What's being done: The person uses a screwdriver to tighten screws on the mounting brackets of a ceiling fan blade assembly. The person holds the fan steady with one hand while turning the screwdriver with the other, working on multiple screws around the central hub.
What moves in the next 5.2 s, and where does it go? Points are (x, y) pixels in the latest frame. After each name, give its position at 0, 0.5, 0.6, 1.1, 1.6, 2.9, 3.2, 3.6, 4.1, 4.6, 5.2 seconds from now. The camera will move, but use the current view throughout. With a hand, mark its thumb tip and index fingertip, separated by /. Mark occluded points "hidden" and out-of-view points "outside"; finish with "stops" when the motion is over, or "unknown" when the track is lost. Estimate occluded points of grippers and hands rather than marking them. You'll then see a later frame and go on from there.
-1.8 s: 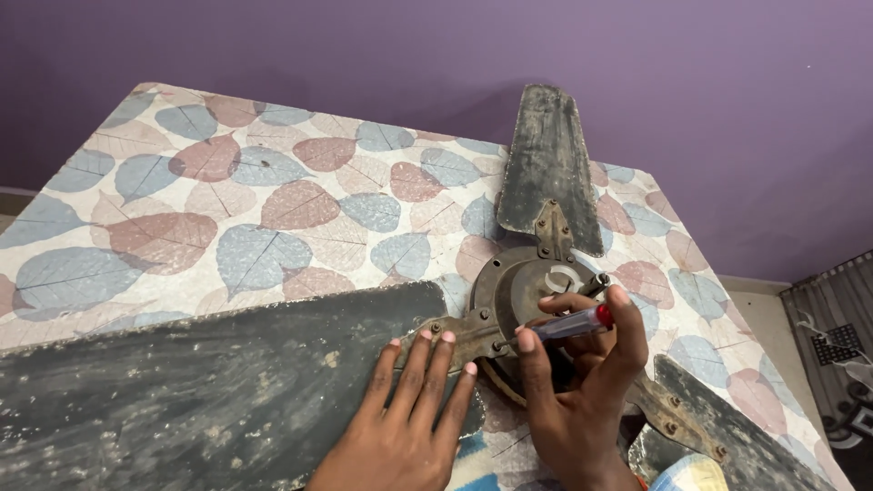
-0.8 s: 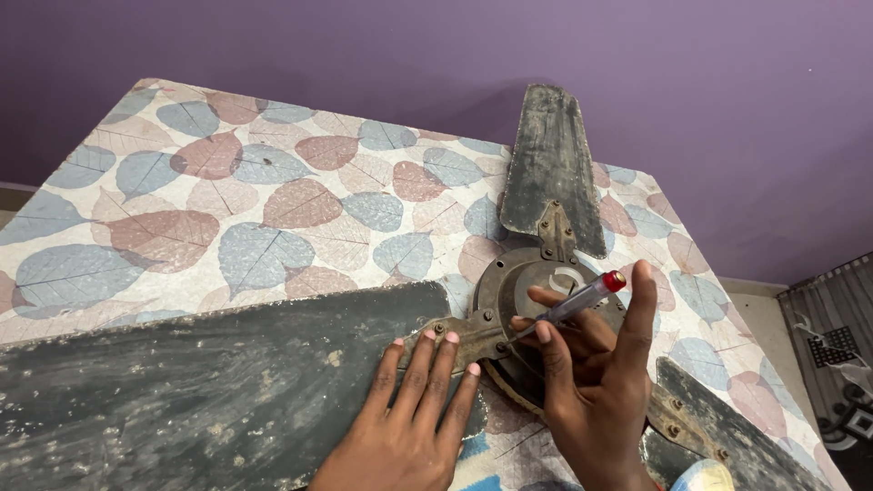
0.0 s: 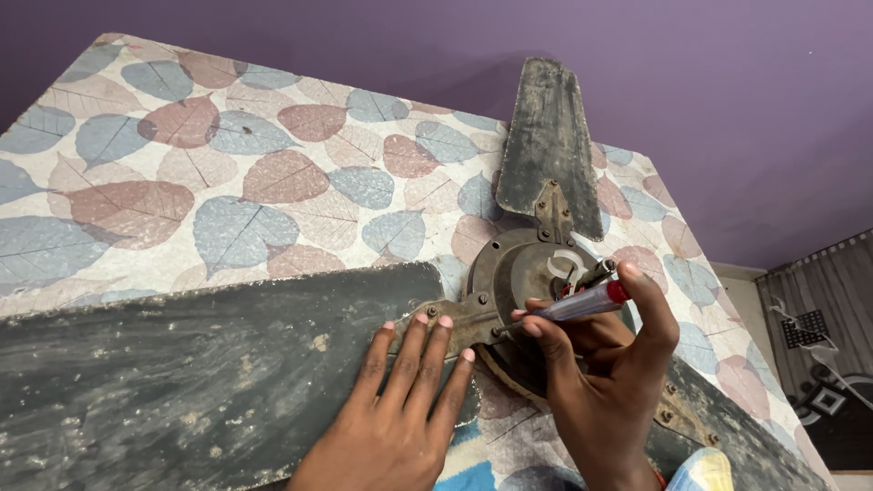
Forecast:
clear screwdriver with red cap: (567, 308) (568, 305) (572, 296) (569, 307) (562, 317) (556, 294) (556, 297) (551, 307) (555, 301) (560, 307) (552, 313)
left hand: (454, 420)/(459, 355) (455, 424)/(460, 355) (455, 425)/(460, 356) (455, 422)/(461, 353) (454, 420)/(459, 351) (450, 416)/(456, 349) (444, 421)/(453, 354) (438, 426)/(453, 353) (440, 436)/(456, 354) stops
right hand: (544, 320)/(621, 266) (541, 318)/(630, 257) (545, 317)/(638, 253) (535, 322)/(620, 269) (517, 325)/(617, 287) (554, 314)/(610, 252) (546, 319)/(605, 255) (540, 325)/(602, 275) (546, 320)/(607, 270) (549, 320)/(616, 290) (539, 326)/(608, 301)

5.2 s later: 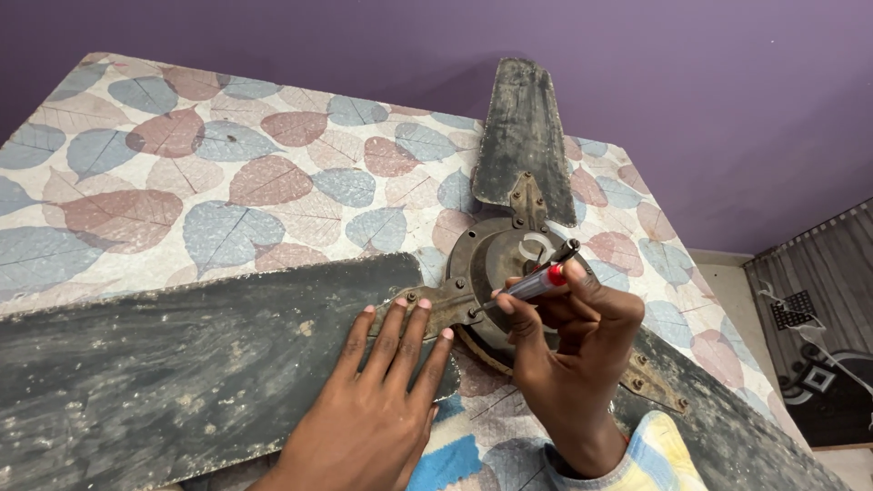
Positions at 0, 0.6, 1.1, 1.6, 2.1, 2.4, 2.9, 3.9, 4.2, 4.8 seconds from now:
right hand: (514, 303)/(571, 274) (509, 297)/(574, 270) (510, 295)/(584, 270) (504, 303)/(576, 276) (509, 300)/(578, 269) (509, 300)/(577, 265) (509, 298)/(577, 261) stops

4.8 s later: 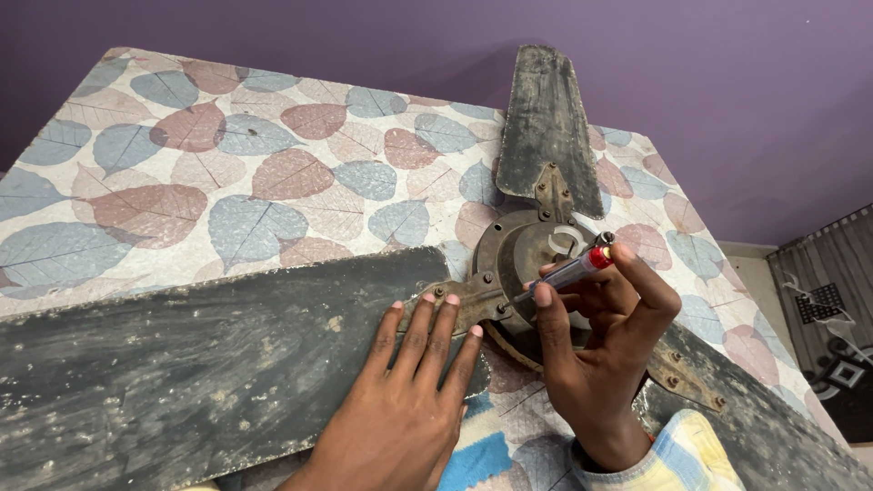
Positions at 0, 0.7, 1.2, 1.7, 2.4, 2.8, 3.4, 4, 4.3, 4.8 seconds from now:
clear screwdriver with red cap: (562, 276) (561, 277) (568, 283) (577, 297) (541, 309) (569, 274) (567, 282) (567, 286) (564, 280) (560, 263)
right hand: (546, 290)/(615, 251) (546, 291)/(614, 253) (550, 293)/(624, 265) (561, 301)/(660, 268) (530, 311)/(607, 291) (576, 280)/(638, 256) (572, 283)/(628, 257) (561, 288)/(630, 260) (550, 284)/(625, 250) (570, 281)/(623, 216)

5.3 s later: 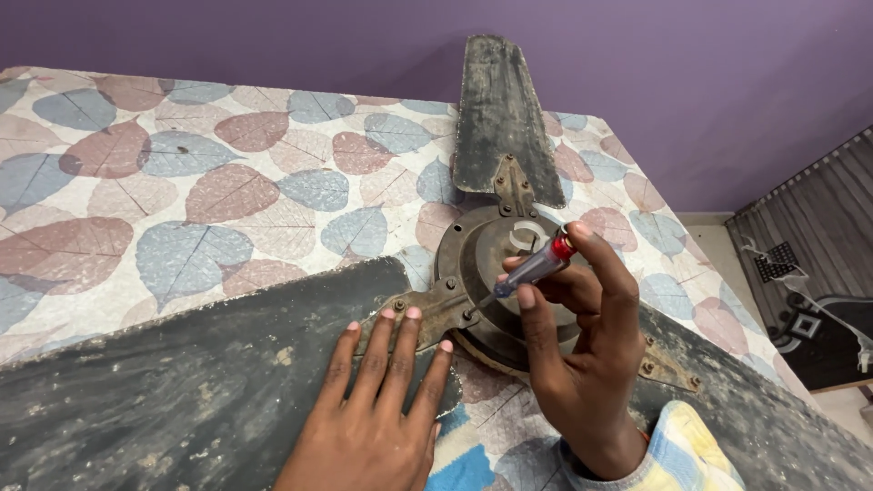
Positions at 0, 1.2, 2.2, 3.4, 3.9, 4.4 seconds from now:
clear screwdriver with red cap: (525, 273) (566, 311) (566, 346) (531, 379) (517, 383) (507, 387)
left hand: (442, 427)/(442, 348) (441, 417)/(438, 348) (434, 412)/(436, 346) (434, 416)/(438, 337) (432, 414)/(436, 332) (428, 412)/(428, 332)
right hand: (529, 290)/(575, 231) (591, 312)/(637, 287) (583, 356)/(606, 354) (531, 385)/(546, 390) (510, 405)/(524, 386) (505, 426)/(510, 389)

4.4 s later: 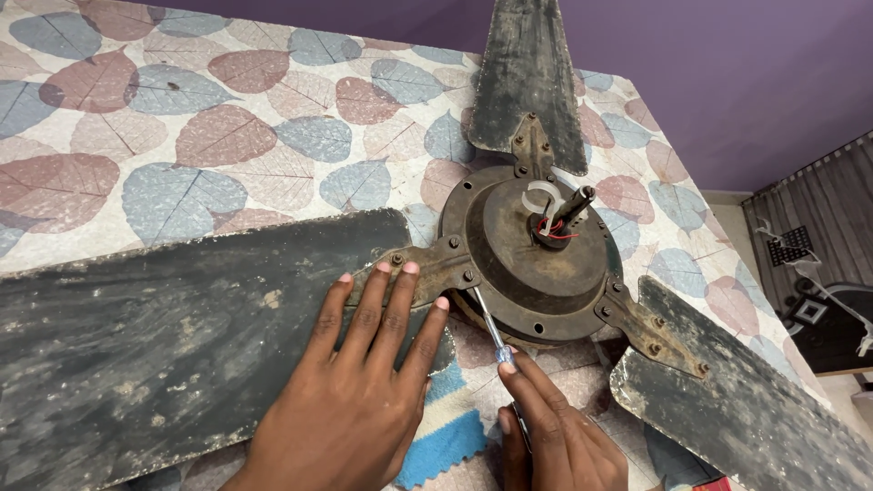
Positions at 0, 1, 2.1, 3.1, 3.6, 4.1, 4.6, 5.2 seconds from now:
clear screwdriver with red cap: (507, 367) (524, 358) (531, 341) (443, 339) stops
left hand: (425, 390)/(429, 308) (419, 382)/(431, 301) (415, 381)/(430, 295) (434, 384)/(435, 293) (401, 380)/(409, 454) (407, 370)/(409, 455) (400, 366)/(406, 462) (388, 380)/(412, 471)
right hand: (503, 407)/(512, 370) (534, 386)/(530, 365) (547, 377)/(559, 343) (496, 350)/(514, 323) (581, 335)/(519, 414) (558, 339)/(511, 415) (554, 340)/(511, 415) (564, 367)/(515, 437)

